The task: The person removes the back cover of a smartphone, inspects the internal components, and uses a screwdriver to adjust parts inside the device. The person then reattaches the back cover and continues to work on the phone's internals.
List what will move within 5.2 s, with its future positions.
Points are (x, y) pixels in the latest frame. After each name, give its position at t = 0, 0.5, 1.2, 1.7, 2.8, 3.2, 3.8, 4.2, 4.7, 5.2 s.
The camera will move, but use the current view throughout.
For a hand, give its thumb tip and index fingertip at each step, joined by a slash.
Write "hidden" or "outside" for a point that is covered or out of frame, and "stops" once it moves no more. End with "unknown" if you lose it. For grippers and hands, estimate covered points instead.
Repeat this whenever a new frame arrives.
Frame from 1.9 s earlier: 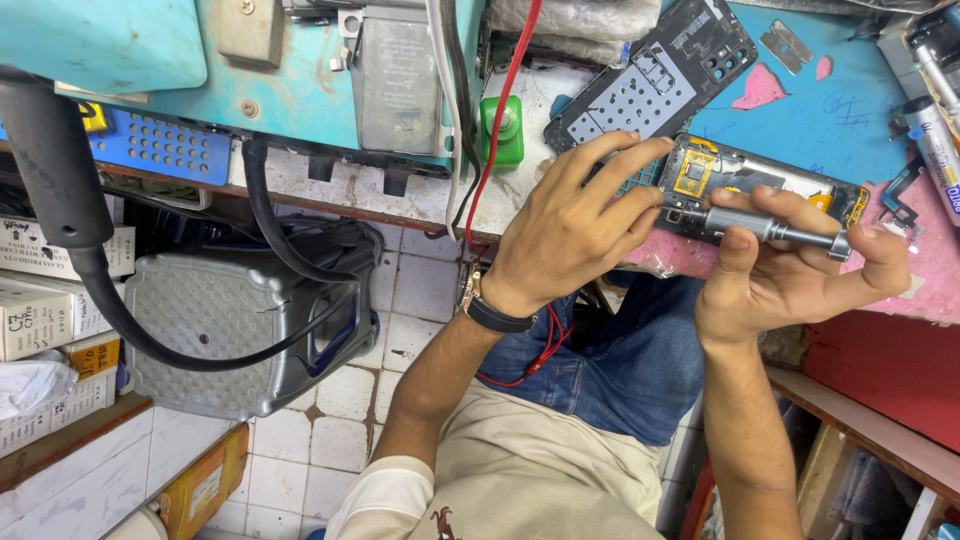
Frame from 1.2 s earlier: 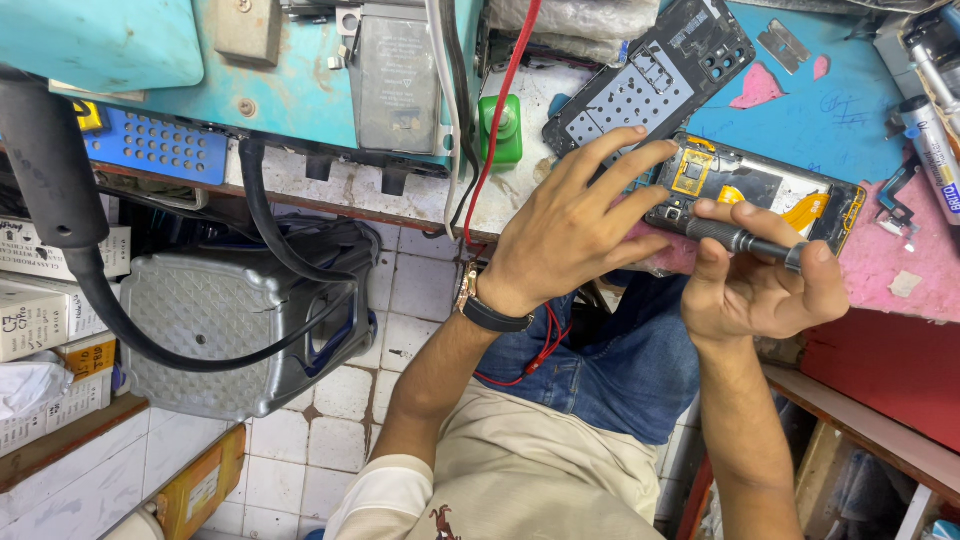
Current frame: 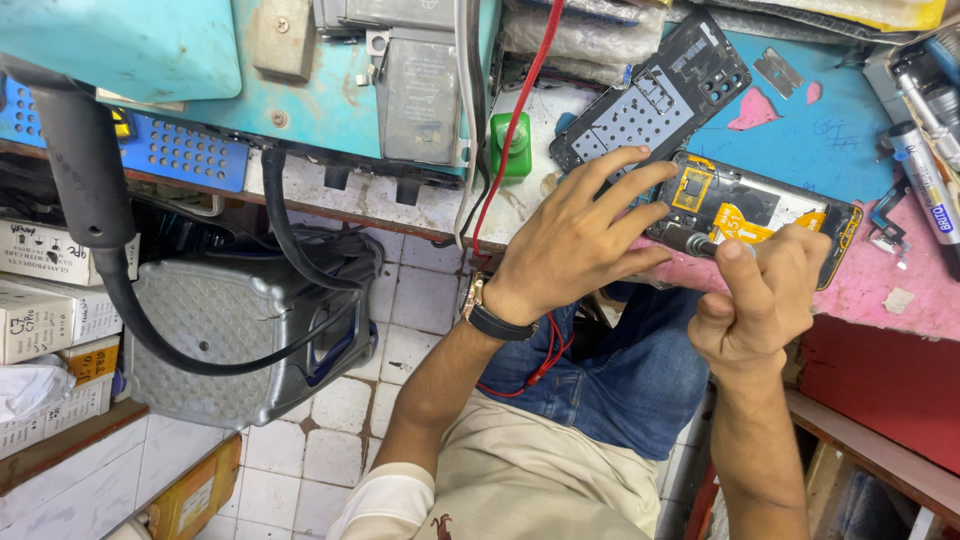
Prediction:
grey metal precision screwdriver: (693, 241) (695, 235) (731, 249) (820, 157) (770, 170) (784, 202) (760, 211) (762, 211) (822, 228) outside
opened smartphone with orange flex cable: (753, 219) (784, 223) (811, 240) (780, 228) (780, 228) (780, 228) (780, 228) (780, 228) (780, 228) (788, 230)
left hand: (661, 253)/(660, 210) (671, 258)/(678, 208) (686, 262)/(699, 212) (643, 191)/(653, 168) (629, 191)/(646, 163) (665, 231)/(665, 184) (657, 221)/(656, 201) (657, 222)/(658, 200) (670, 231)/(665, 188) (675, 234)/(673, 189)
right hand: (701, 290)/(721, 242) (689, 252)/(725, 239) (692, 245)/(799, 255) (804, 161)/(906, 110) (745, 177)/(837, 147) (774, 206)/(855, 187) (744, 215)/(821, 198) (746, 218)/(823, 201) (799, 232)/(925, 232) (948, 276)/outside

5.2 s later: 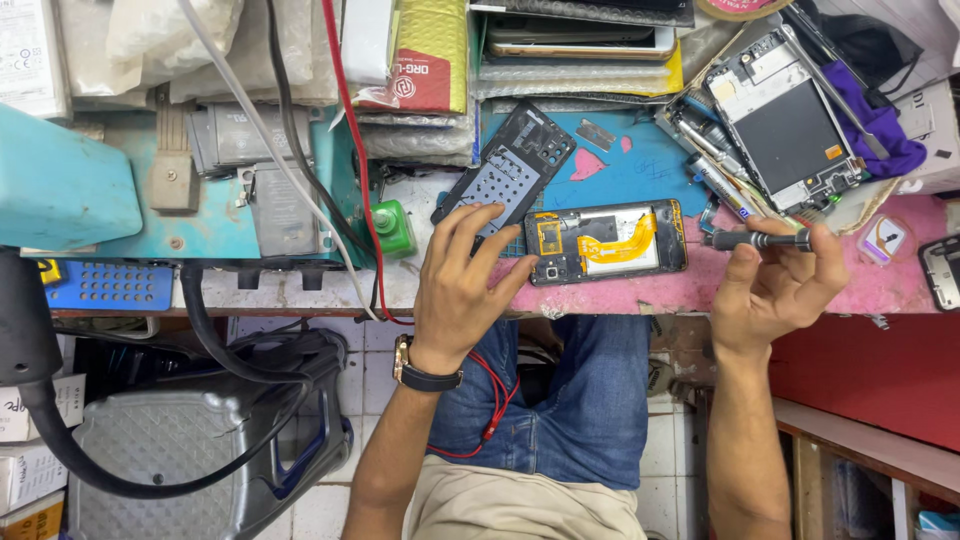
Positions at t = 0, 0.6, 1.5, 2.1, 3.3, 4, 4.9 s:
grey metal precision screwdriver: (753, 240) (738, 234) (727, 231) (719, 231) (717, 208) (525, 218) (564, 234)
opened smartphone with orange flex cable: (606, 241) (607, 239) (604, 241) (602, 241) (580, 240) stops
left hand: (530, 264)/(513, 231) (535, 268)/(526, 243) (535, 270)/(529, 250) (537, 270)/(529, 250) (522, 281)/(504, 272) (451, 244)/(445, 225) (497, 250)/(490, 236)
right hand: (744, 248)/(815, 235) (735, 250)/(792, 226) (703, 244)/(774, 220) (714, 238)/(766, 217) (689, 218)/(768, 207) (508, 225)/(550, 208) (548, 240)/(608, 226)

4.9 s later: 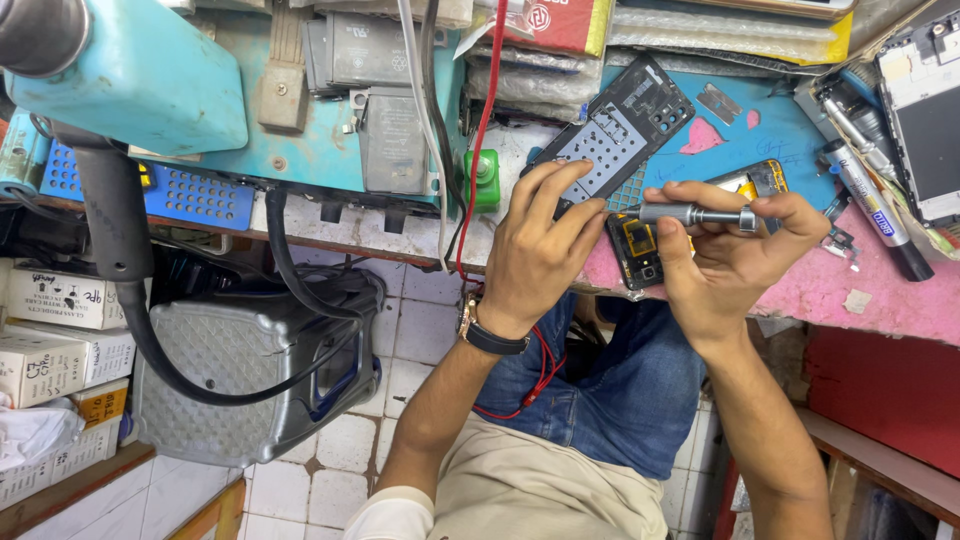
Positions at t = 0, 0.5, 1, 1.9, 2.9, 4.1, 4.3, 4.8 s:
grey metal precision screwdriver: (687, 214) (688, 216) (689, 216) (861, 189) (858, 180) (865, 179) (853, 178) (797, 182)
left hand: (599, 220)/(596, 203) (601, 222)/(600, 203) (603, 221)/(599, 199) (613, 224)/(606, 196) (631, 250)/(628, 231) (630, 253)/(626, 235) (630, 251)/(628, 233) (576, 208)/(589, 159)
right hand: (665, 219)/(744, 214) (668, 220)/(746, 213) (666, 218)/(747, 209) (839, 195)/(933, 178) (848, 206)/(942, 154) (819, 179)/(931, 168) (830, 187)/(925, 169) (765, 187)/(871, 185)

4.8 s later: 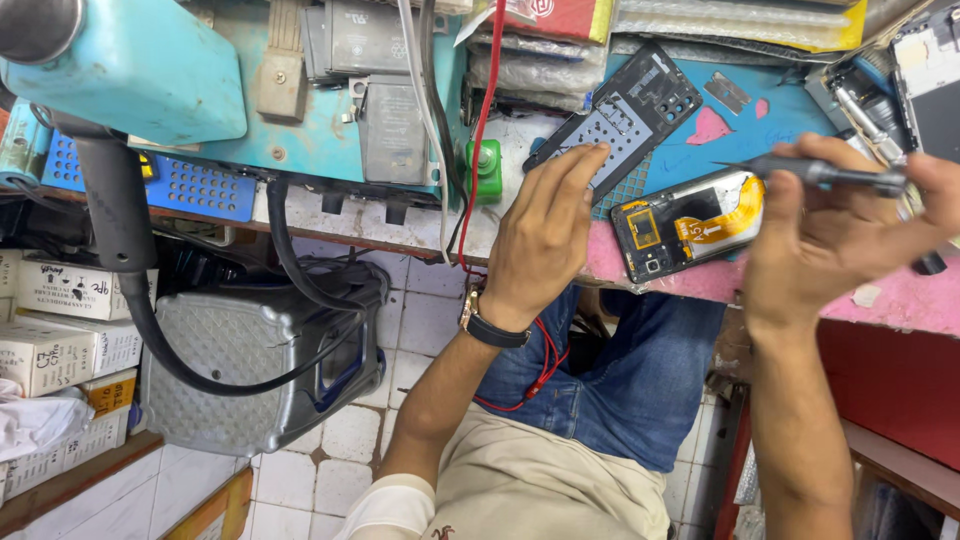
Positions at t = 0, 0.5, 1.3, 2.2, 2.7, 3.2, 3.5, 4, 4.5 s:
grey metal precision screwdriver: (813, 172) (656, 172) (686, 175) (686, 176) (919, 189) (877, 184) (875, 186) (853, 174) (849, 175)
left hand: (585, 199)/(599, 147) (581, 201)/(600, 144) (593, 197)/(589, 166) (595, 199)/(586, 175) stops
right hand: (780, 178)/(891, 176) (633, 181)/(700, 168) (663, 177)/(745, 158) (663, 179)/(743, 165) (875, 194)/outside (853, 196)/(955, 183) (851, 197)/(953, 181) (845, 188)/(939, 152) (861, 193)/(925, 145)

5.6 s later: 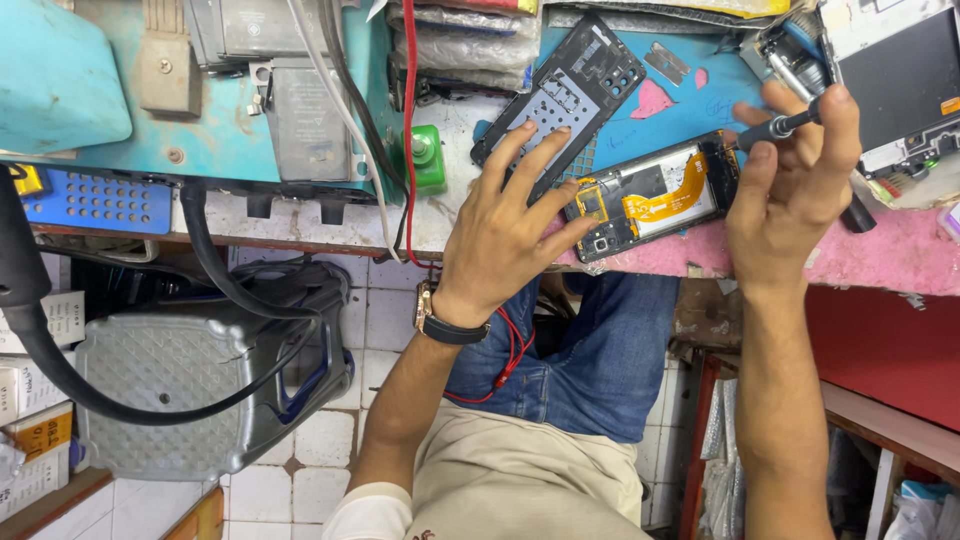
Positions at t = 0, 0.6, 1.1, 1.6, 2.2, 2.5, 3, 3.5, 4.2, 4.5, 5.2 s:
grey metal precision screwdriver: (778, 127) (777, 118) (783, 130) (753, 126) (697, 138) (614, 115) (624, 134) (621, 145) (712, 160) (705, 180) (676, 199)
opened smartphone with orange flex cable: (654, 197) (644, 193) (638, 196) (631, 200) (633, 205) (633, 205) (633, 205) (633, 205) (635, 203) stops
left hand: (592, 225)/(573, 189) (587, 226)/(566, 192) (583, 226)/(565, 191) (582, 225)/(562, 192) (532, 181)/(531, 129) (521, 182)/(526, 130) (538, 183)/(528, 147) (537, 186)/(530, 163) (565, 206)/(549, 187) (560, 204)/(549, 195) (559, 202)/(547, 197)
right hand: (755, 128)/(858, 91) (730, 131)/(819, 83) (744, 151)/(843, 105) (747, 161)/(800, 105) (660, 162)/(766, 131) (580, 126)/(649, 89) (593, 142)/(673, 111) (590, 162)/(673, 115) (677, 178)/(776, 147) (671, 196)/(768, 161) (648, 205)/(733, 173)

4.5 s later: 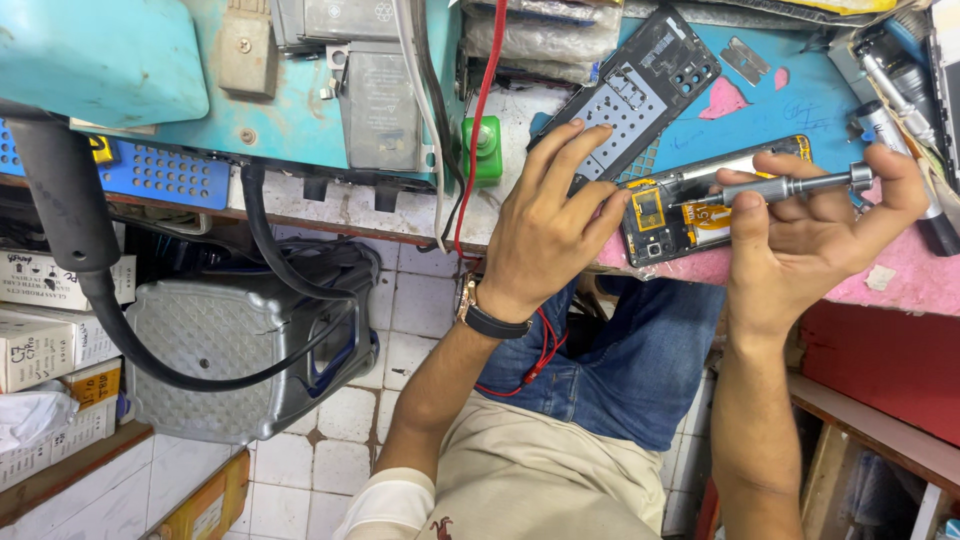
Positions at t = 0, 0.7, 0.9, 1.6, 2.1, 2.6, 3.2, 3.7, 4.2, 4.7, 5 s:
grey metal precision screwdriver: (783, 187) (747, 205) (738, 196) (722, 187) (660, 204) (662, 203) (667, 208) (674, 220) (698, 201) (658, 143) (673, 148)
left hand: (621, 201)/(610, 190) (620, 199)/(608, 192) (617, 198)/(607, 192) (617, 197)/(604, 194) (617, 197)/(603, 196) (617, 197)/(606, 191) (620, 199)/(606, 198) (567, 175)/(579, 152) (556, 176)/(572, 149) (551, 181)/(575, 147) (567, 173)/(578, 135)
right hand: (742, 201)/(858, 172) (716, 209)/(816, 182) (704, 203)/(801, 178) (691, 191)/(784, 166) (668, 229)/(692, 190) (671, 231)/(697, 192) (657, 222)/(675, 196) (648, 227)/(703, 208) (644, 205)/(743, 188) (611, 152)/(691, 127) (621, 155)/(710, 132)

